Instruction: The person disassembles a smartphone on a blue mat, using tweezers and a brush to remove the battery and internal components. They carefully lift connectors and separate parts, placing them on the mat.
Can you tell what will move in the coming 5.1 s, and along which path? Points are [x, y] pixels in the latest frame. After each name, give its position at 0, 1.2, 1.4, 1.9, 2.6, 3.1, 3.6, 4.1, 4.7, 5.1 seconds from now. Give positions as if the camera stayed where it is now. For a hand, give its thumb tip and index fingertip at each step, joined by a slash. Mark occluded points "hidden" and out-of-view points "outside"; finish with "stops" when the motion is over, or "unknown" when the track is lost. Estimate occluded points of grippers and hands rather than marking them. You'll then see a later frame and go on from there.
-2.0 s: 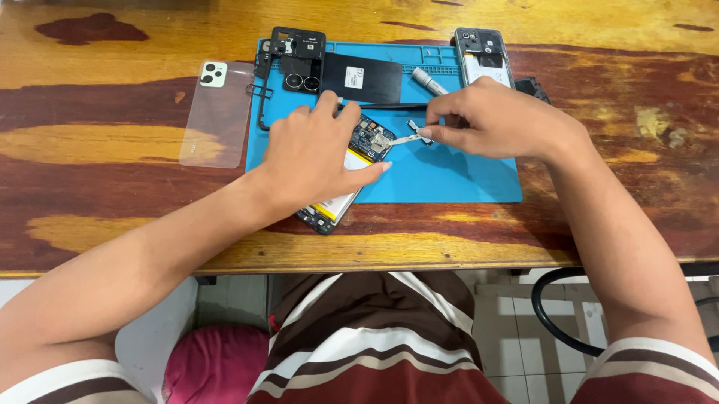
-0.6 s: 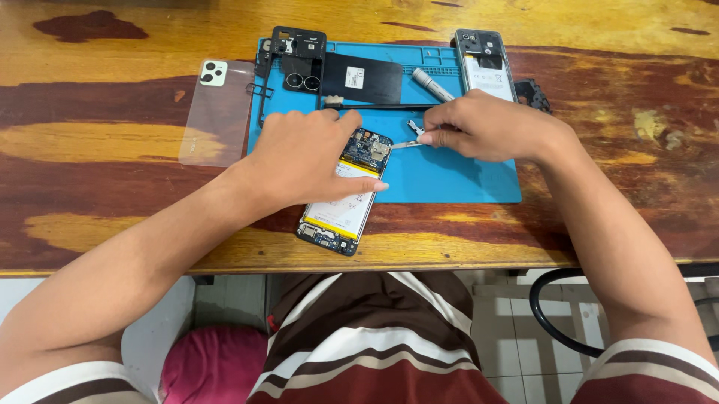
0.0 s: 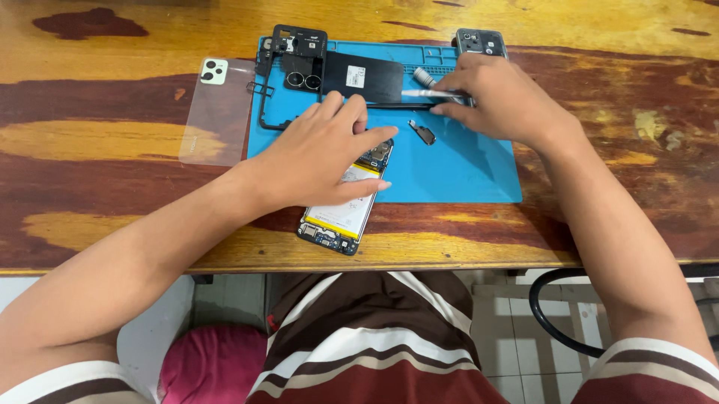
silver metal tweezers: [436, 94] [481, 86] [477, 94] [491, 75] [495, 77] [490, 78] [478, 85] [459, 86] [446, 98] [462, 85]
black-handled cleaning brush: [391, 105] [431, 101] [432, 107] [446, 99] [448, 99] [445, 96] [435, 96] [421, 94] [407, 103] [422, 101]
left hand: [382, 190]/[391, 134] [380, 196]/[381, 168] [380, 196]/[382, 171] [381, 195]/[383, 168] [380, 195]/[383, 169] [379, 196]/[382, 170] [379, 195]/[382, 171] [378, 196]/[379, 169] [352, 185]/[302, 152] [357, 179]/[347, 134]
right hand: [438, 114]/[438, 89] [465, 106]/[467, 91] [461, 116]/[470, 96] [465, 83]/[475, 82] [463, 90]/[489, 79] [463, 90]/[487, 75] [457, 90]/[480, 76] [435, 91]/[467, 79] [422, 105]/[450, 94] [441, 95]/[471, 97]

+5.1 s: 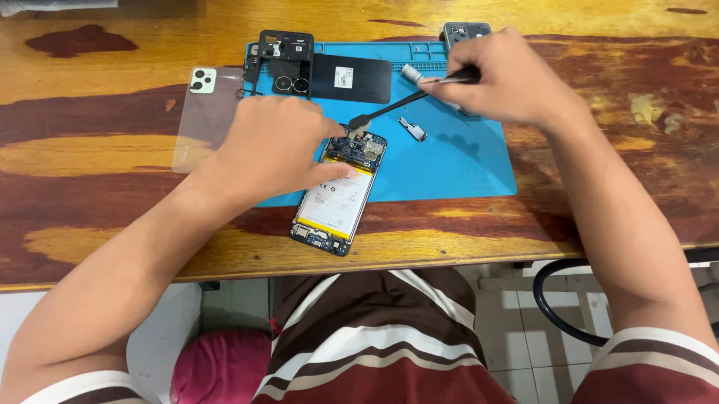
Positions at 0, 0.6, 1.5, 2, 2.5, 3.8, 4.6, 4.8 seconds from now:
silver metal tweezers: [452, 80] [452, 83] [429, 102] [461, 74] [433, 110] [410, 148] [406, 134] [401, 137]
black-handled cleaning brush: [412, 98] [415, 97] [386, 115] [416, 87] [395, 109] [390, 115] stops
left hand: [350, 180]/[338, 136] [352, 178]/[331, 146] [329, 187]/[294, 150] [334, 189]/[298, 147] [363, 202]/[363, 166] [364, 201]/[373, 157] [358, 206]/[369, 130] [365, 196]/[354, 128]
right hand: [432, 91]/[462, 91] [436, 93]/[462, 86] [402, 111]/[432, 112] [435, 80]/[468, 84] [415, 122]/[431, 107] [414, 168]/[385, 155] [421, 148]/[399, 133] [422, 151]/[397, 129]

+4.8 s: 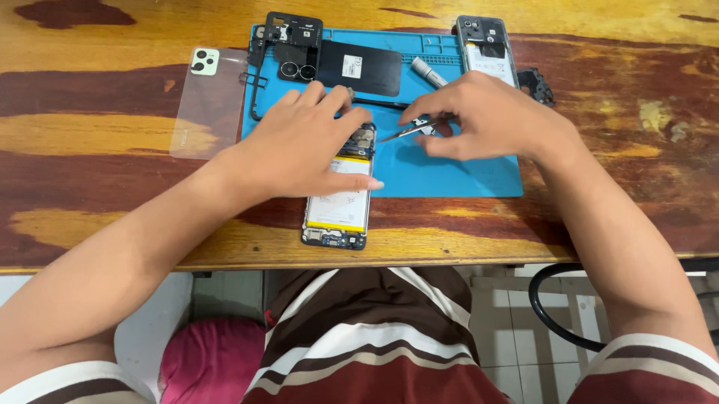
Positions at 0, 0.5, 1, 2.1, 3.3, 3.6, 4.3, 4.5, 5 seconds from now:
opened smartphone with exposed blue circuit board and battery: [339, 184] [338, 192] [340, 185] [371, 165] stops
silver metal tweezers: [409, 131] [363, 254] [359, 265] [397, 163] stops
left hand: [370, 189]/[362, 120] [347, 127]/[338, 119] [328, 112]/[326, 107] [289, 142]/[316, 130] [292, 140]/[310, 127] [296, 143]/[311, 125] [303, 143]/[309, 127] stops
right hand: [430, 146]/[406, 123] [368, 285]/[332, 239] [357, 272]/[354, 241] [420, 205]/[380, 138] stops

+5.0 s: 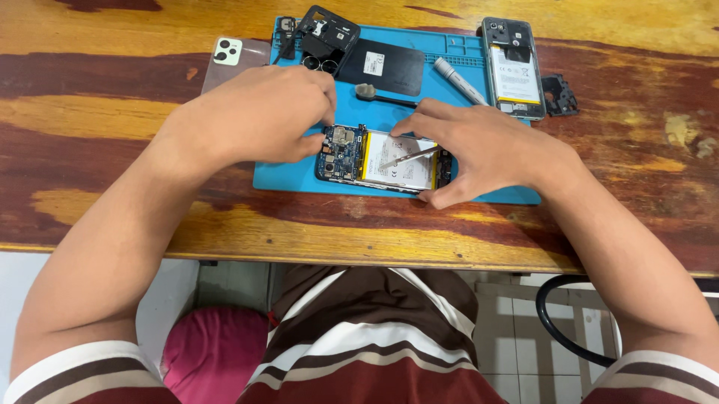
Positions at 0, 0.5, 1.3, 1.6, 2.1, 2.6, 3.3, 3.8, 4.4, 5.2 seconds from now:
silver metal tweezers: [411, 156] [411, 156] [412, 154] [413, 153] [417, 135] [367, 157] [364, 152] [368, 154] stops
left hand: [315, 140]/[322, 123] [318, 145]/[320, 124] [310, 137]/[306, 136] [310, 135]/[306, 138] [326, 150]/[328, 140] [326, 153]/[328, 124] [328, 155]/[329, 132] [329, 156]/[335, 134] stops
right hand: [432, 203]/[395, 131] [432, 204]/[396, 130] [433, 200]/[397, 132] [438, 205]/[398, 133] [426, 186]/[405, 130] [365, 183]/[353, 137] [363, 182]/[353, 129] [367, 186]/[359, 131] stops

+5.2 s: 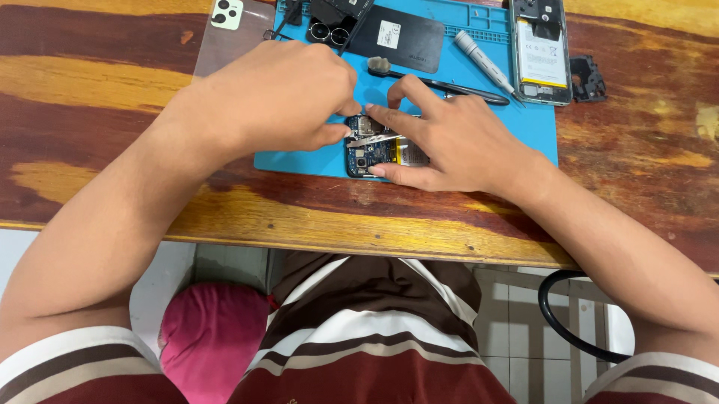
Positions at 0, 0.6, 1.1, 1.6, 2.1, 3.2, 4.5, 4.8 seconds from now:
silver metal tweezers: [382, 138] [382, 137] [382, 139] [383, 138] [383, 138] [381, 137] [392, 137] [396, 136]
left hand: [341, 136]/[344, 115] [343, 136]/[360, 107] [339, 135]/[351, 108] [337, 137]/[350, 109] [339, 137]/[350, 109] [338, 142]/[342, 122] [334, 126]/[324, 122] [341, 127]/[342, 121]
right hand: [378, 174]/[377, 109] [377, 173]/[379, 109] [380, 176]/[373, 116] [380, 177]/[371, 118] [382, 177]/[372, 119] [382, 177]/[373, 119] [386, 177]/[386, 110] [394, 180]/[390, 116]

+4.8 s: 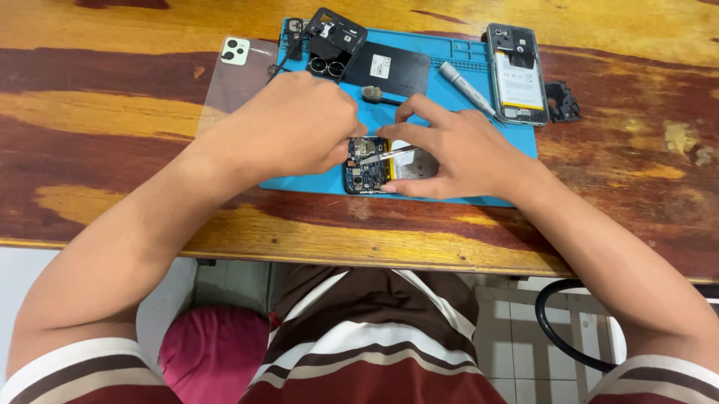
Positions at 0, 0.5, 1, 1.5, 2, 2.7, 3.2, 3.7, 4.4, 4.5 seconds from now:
silver metal tweezers: [392, 153] [389, 158] [390, 157] [398, 125] [397, 129] stops
left hand: [341, 146]/[342, 141] [343, 150]/[344, 138] [346, 151]/[352, 134] [348, 149]/[337, 128] [360, 151]/[341, 120] [363, 148]/[348, 136] [367, 150]/[356, 144] [365, 150]/[346, 136] [366, 150]/[350, 132] [366, 150]/[350, 138]
right hand: [392, 194]/[385, 135] [389, 193]/[380, 136] [390, 194]/[379, 136] [405, 133]/[408, 121] [402, 138]/[406, 125] stops

